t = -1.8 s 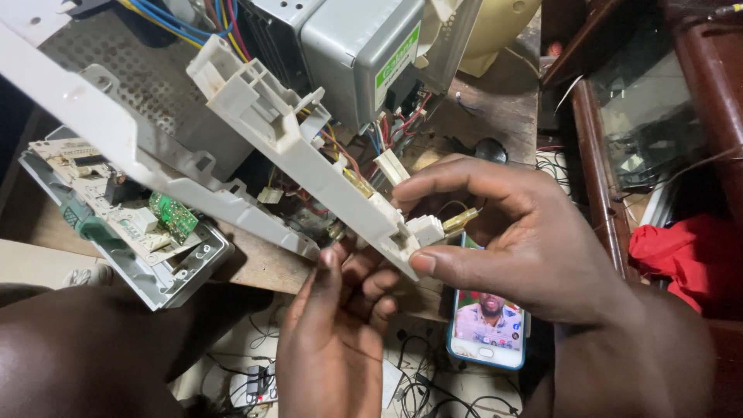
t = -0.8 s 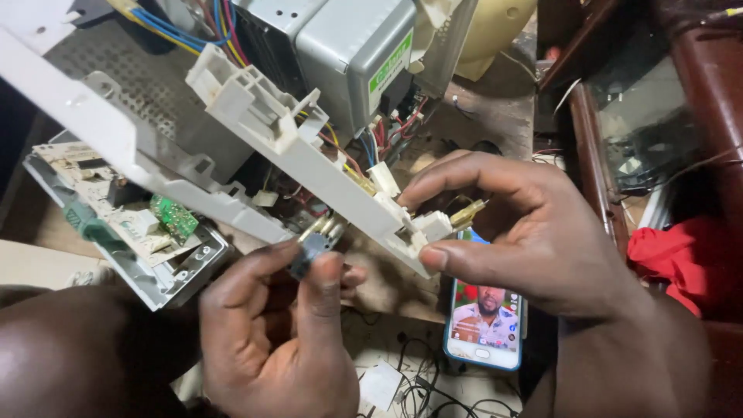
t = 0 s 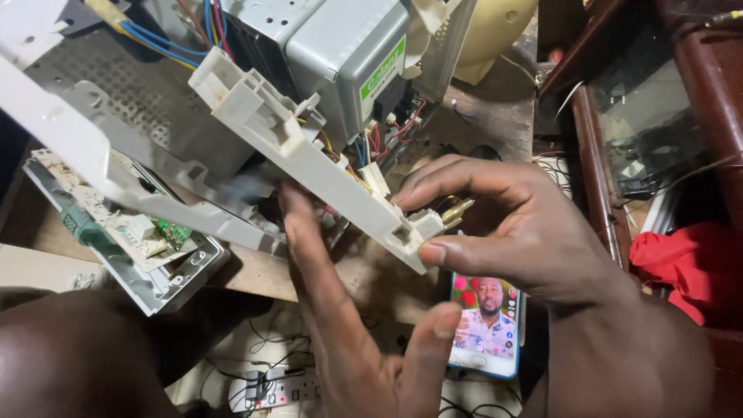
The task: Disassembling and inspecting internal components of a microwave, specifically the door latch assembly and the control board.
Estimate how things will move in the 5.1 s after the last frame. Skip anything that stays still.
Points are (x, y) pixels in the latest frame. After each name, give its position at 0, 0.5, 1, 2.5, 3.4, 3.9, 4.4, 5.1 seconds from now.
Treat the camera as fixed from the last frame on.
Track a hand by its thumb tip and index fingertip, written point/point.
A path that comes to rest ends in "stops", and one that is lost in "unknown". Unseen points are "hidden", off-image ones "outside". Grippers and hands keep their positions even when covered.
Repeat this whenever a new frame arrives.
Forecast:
white plastic door latch bracket: (316, 165) (306, 162) (302, 167) (317, 281) (282, 220) (293, 188) (286, 165) (278, 177)
black microswitch: (244, 189) hidden hidden (269, 165) (368, 196) (373, 192) (349, 173) (354, 169)
left hand: (451, 307)/(303, 221) (425, 234)/(229, 140) (367, 215)/(256, 170) (360, 286)/(304, 250) (327, 272)/(296, 253) (337, 259)/(265, 248) (377, 250)/(279, 196) (346, 227)/(266, 190)
right hand: (429, 259)/(406, 214) (411, 262)/(396, 216) (396, 246)/(385, 215) (336, 164)/(301, 110) (396, 215)/(368, 176) (397, 209)/(374, 172) (381, 192)/(364, 156) (381, 192)/(369, 157)

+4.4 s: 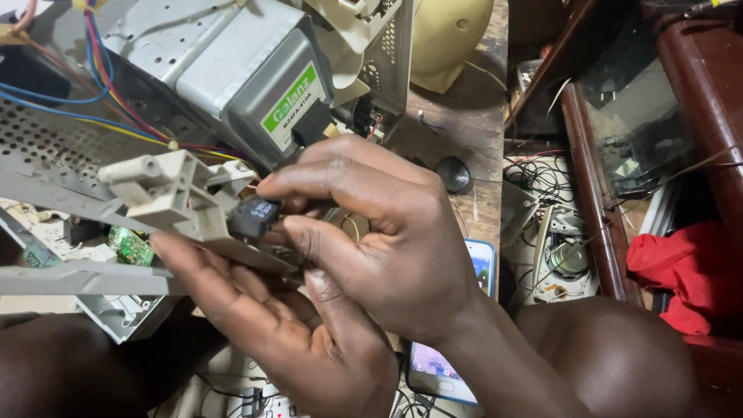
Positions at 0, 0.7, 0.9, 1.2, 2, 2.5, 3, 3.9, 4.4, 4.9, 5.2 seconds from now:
white plastic door latch bracket: (197, 209) (198, 219) (190, 212) (195, 215) (196, 218) (198, 239) (205, 266) (206, 254) (210, 259) (205, 259) (210, 252)
black microswitch: (255, 216) (271, 208) (267, 214) (262, 215) (271, 220) (284, 202) (278, 225) (261, 232) (270, 235) (265, 236) (263, 239)
left hand: (313, 287)/(189, 243) (279, 264)/(188, 233) (267, 261)/(183, 223) (272, 264)/(202, 219) (272, 268)/(202, 222) (283, 277)/(206, 235) (294, 294)/(208, 286) (289, 284)/(231, 272) (292, 292)/(217, 278) (286, 292)/(233, 272) (293, 287)/(238, 270)
right hand: (298, 232)/(269, 197) (305, 228)/(285, 194) (307, 230)/(283, 199) (303, 236)/(286, 199) (310, 232)/(297, 199) (316, 226)/(292, 191) (310, 241)/(296, 214) (298, 243)/(288, 220) (296, 246)/(283, 218) (288, 262)/(288, 226) (284, 266)/(284, 229)

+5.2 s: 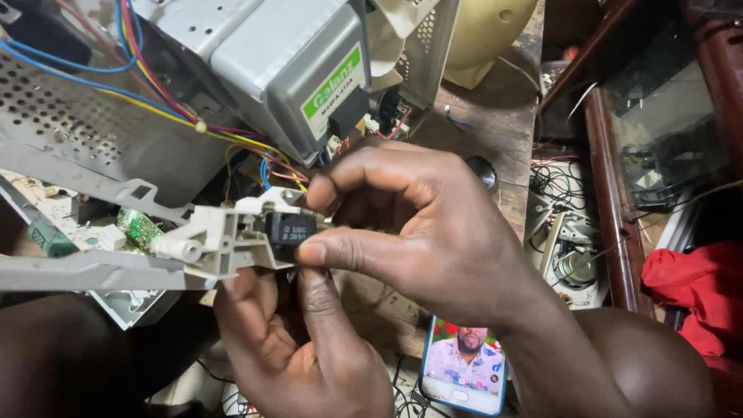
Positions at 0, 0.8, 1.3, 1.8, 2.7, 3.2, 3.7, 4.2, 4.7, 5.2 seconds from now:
white plastic door latch bracket: (232, 238) (250, 234) (247, 228) (249, 224) (250, 215) (250, 213) (244, 215) (253, 215) (254, 233) (256, 247)
black microswitch: (291, 228) (301, 223) (299, 217) (299, 214) (293, 217) (292, 215) (289, 215) (324, 197) (304, 231) (318, 231)
left hand: (314, 279)/(260, 258) (322, 273)/(282, 256) (329, 268)/(273, 247) (333, 272)/(256, 249) (317, 270)/(255, 229) (324, 270)/(250, 218) (314, 262)/(261, 223) (323, 263)/(255, 230) (330, 292)/(258, 262) (328, 298)/(256, 271)
right hand: (312, 257)/(313, 218) (324, 240)/(321, 210) (326, 227)/(318, 204) (321, 230)/(311, 203) (312, 233)/(315, 217) (324, 241)/(313, 217) (316, 244)/(316, 216) (343, 234)/(362, 220) (312, 268)/(315, 227) (342, 268)/(322, 214)

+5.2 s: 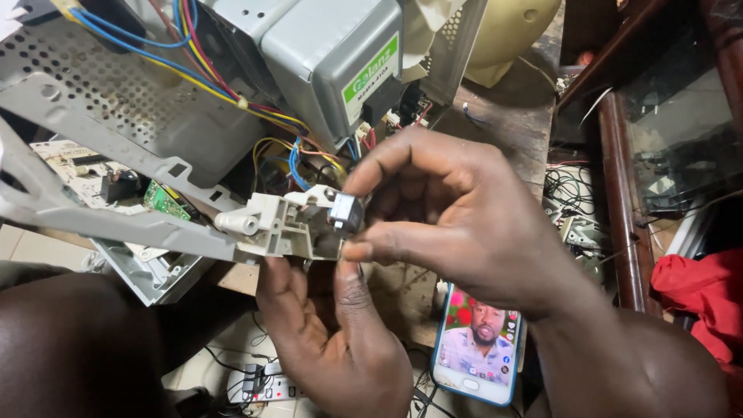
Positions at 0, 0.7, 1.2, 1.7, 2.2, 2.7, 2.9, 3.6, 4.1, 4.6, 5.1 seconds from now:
white plastic door latch bracket: (282, 228) (332, 269) (348, 284) (319, 290) (348, 298) (23, 366) outside outside outside (23, 288) (65, 276)
black microswitch: (346, 212) (355, 189) (352, 205) (340, 221) (368, 230) (317, 253) (302, 254) hidden hidden hidden hidden
white microswitch: hidden hidden hidden hidden hidden hidden (346, 198) (280, 199) (235, 195) (216, 180) (207, 157)
left hand: (349, 280)/(281, 251) (332, 310)/(300, 255) (322, 298)/(365, 247) (311, 282)/(340, 297) (315, 316)/(328, 245) outside/(62, 325) outside outside/(7, 219) outside/(30, 217) outside/(7, 228) (17, 277)/(79, 241)
right hand: (368, 248)/(352, 195) (382, 221)/(362, 175) (381, 228)/(359, 190) (367, 239)/(349, 204) (402, 247)/(352, 210) (331, 242)/(342, 198) (316, 231)/(359, 185) (274, 238)/(279, 176) (263, 185)/(263, 156) (244, 179)/(239, 169) (245, 166)/(236, 161)

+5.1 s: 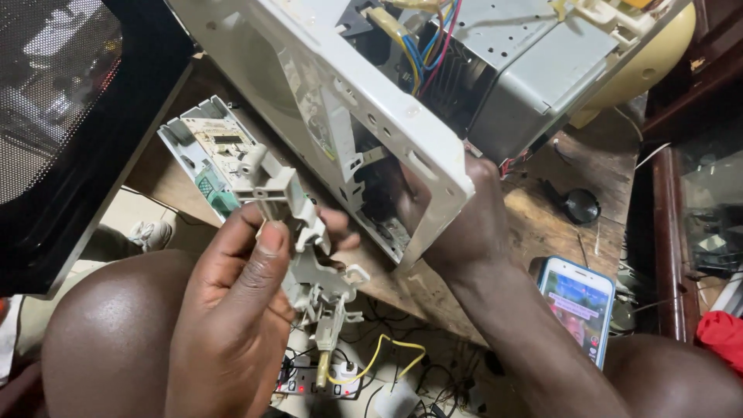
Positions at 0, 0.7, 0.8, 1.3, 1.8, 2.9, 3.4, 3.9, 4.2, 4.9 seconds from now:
white plastic door latch bracket: (302, 244) (310, 241) (306, 236) (234, 233) (298, 272) (492, 135) (405, 140) (398, 137) (406, 132) (433, 119)
left hand: (276, 238)/(308, 216) (288, 239)/(301, 210) (288, 239)/(305, 210) (197, 243)/(229, 175) (262, 336)/(324, 200) (374, 239)/(377, 192) (380, 241)/(376, 183) (380, 241)/(390, 192) (410, 238)/(398, 181) (420, 254)/(370, 139)
right hand: (403, 169)/(396, 163) (399, 185)/(390, 171) (410, 194)/(384, 187) (430, 291)/(441, 254) outside/(394, 291) (521, 223)/(461, 184) (469, 205)/(445, 180) (461, 206)/(434, 181) (462, 205)/(445, 180) (482, 210)/(472, 212)

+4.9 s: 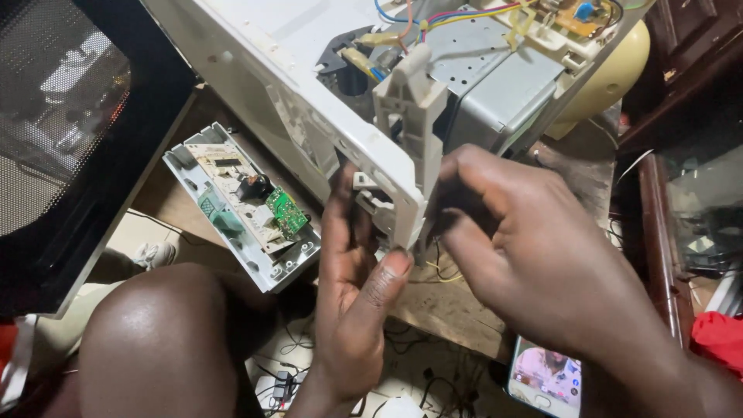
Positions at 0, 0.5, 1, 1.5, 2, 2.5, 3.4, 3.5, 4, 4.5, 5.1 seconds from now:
white plastic door latch bracket: (409, 145) (450, 185) (422, 175) (414, 177) (415, 163) (380, 123) (360, 115) (363, 107) (369, 104) (355, 112) (366, 115)
left hand: (400, 267)/(354, 164) (384, 232)/(372, 174) (378, 261)/(381, 200) (375, 279)/(377, 231) (385, 292)/(384, 242) (389, 285)/(380, 238) (355, 181)/(284, 121) (353, 176)/(308, 166) (370, 157)/(348, 88) (375, 146)/(348, 95) (372, 164)/(342, 87)
right hand: (458, 225)/(449, 227) (446, 252)/(477, 266) (452, 254)/(446, 232) (444, 252)/(429, 234) (458, 262)/(418, 212) (423, 239)/(408, 203) (416, 209)/(389, 174) (413, 213)/(394, 182) (401, 228)/(401, 205) (409, 223)/(396, 238) (421, 214)/(391, 203)

